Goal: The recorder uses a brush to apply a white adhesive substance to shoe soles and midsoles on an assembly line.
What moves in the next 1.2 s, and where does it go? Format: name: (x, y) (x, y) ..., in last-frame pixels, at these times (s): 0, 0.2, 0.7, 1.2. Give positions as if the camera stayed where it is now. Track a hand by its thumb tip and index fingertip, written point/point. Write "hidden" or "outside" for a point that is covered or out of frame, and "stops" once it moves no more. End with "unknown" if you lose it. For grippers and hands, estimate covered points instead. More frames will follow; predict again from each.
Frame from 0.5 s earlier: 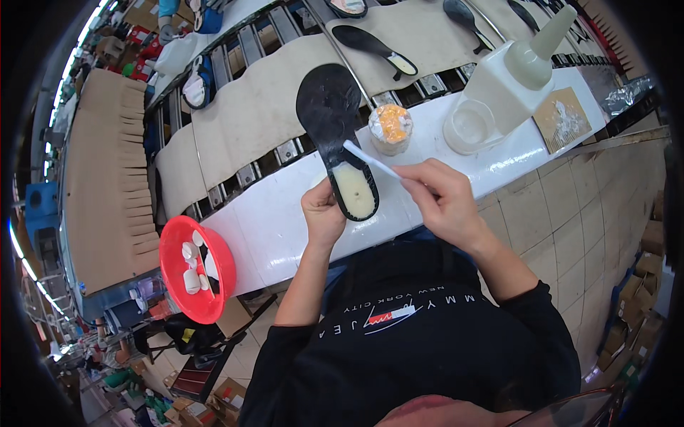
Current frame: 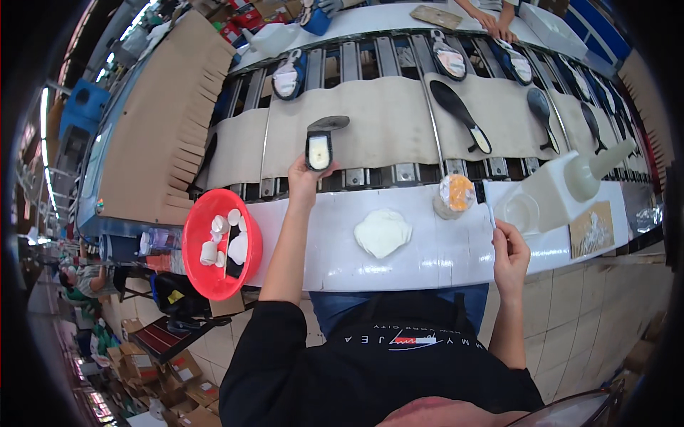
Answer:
black shoe sole with cream heel patch: (323, 137) (306, 119) stops
white-handled brush with black bristles: (492, 215) (478, 208) (441, 234) (425, 230)
left hand: (327, 163)/(325, 151) (304, 155)/(294, 139) (325, 237)/(322, 219) (323, 235)/(319, 216)
right hand: (497, 231)/(493, 223) (489, 232)/(483, 224) (443, 248)/(445, 243) (428, 242)/(435, 246)

